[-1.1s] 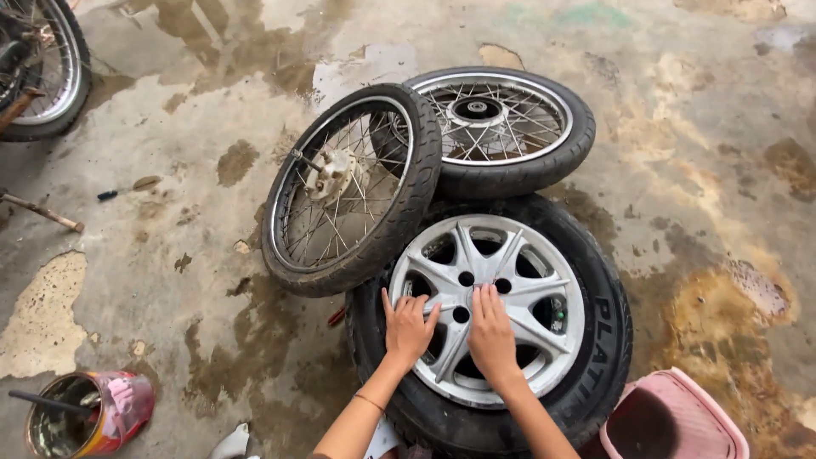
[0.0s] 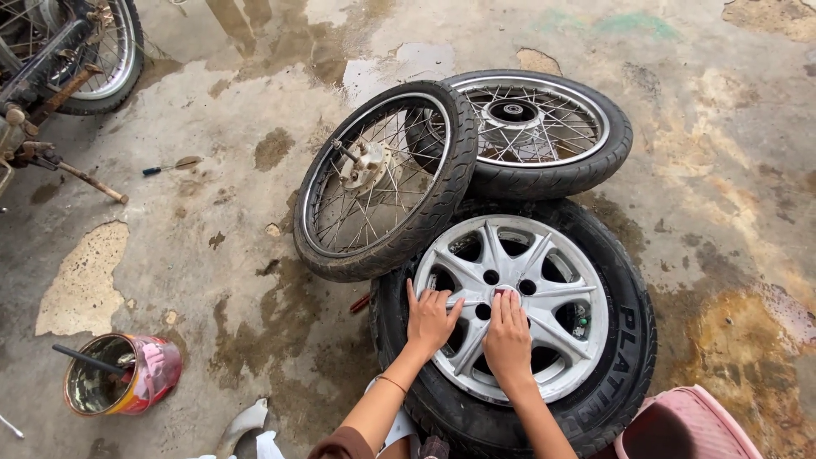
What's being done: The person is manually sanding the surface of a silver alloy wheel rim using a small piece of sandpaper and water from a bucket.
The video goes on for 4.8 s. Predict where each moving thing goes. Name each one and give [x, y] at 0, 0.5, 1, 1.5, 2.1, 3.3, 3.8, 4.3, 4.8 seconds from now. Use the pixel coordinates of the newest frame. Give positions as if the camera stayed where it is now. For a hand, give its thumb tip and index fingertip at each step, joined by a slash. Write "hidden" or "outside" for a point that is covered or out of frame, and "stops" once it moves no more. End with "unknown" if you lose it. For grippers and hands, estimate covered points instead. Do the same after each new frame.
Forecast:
small dark purple piece of sandpaper: [502, 295] [501, 304] [500, 304] [512, 301] hidden [519, 285] [584, 288] stops
left hand: [463, 301]/[451, 295] [464, 299]/[451, 293] [464, 299]/[451, 295] [465, 301]/[452, 294] [470, 286]/[442, 260] [490, 307]/[471, 270] [473, 302]/[440, 264] [468, 297]/[443, 264] [468, 298]/[443, 267]
right hand: [501, 326]/[497, 294] [497, 339]/[496, 304] [497, 333]/[495, 302] [514, 342]/[506, 300] [521, 318]/[510, 292] [513, 320]/[513, 281] [568, 320]/[580, 288] stops

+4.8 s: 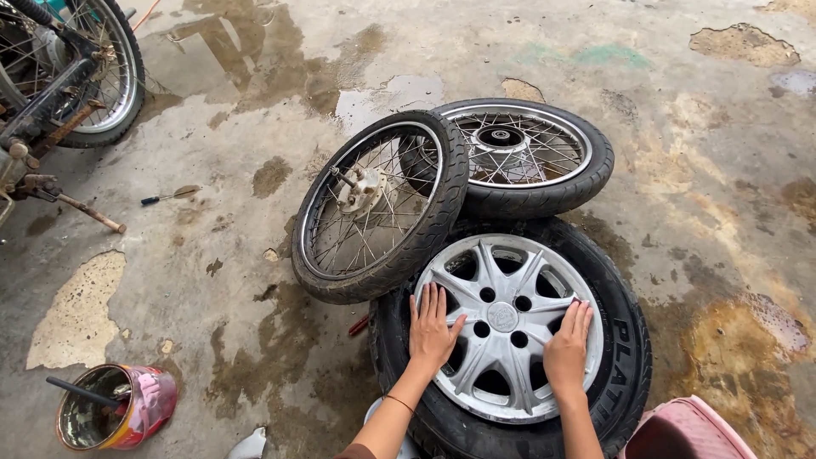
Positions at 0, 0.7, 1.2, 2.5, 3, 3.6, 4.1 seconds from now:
small dark purple piece of sandpaper: [578, 303] [545, 307] [523, 309] [494, 316] [494, 318] [495, 317] [519, 332]
left hand: [466, 316]/[441, 286] [464, 316]/[439, 288] [467, 315]/[441, 295] [461, 315]/[444, 297] [473, 321]/[446, 308] stops
right hand: [567, 339]/[578, 303] [558, 340]/[559, 289] [524, 353]/[518, 309] [497, 350]/[489, 317] [495, 349]/[489, 317] [497, 350]/[489, 315] [521, 348]/[526, 326]

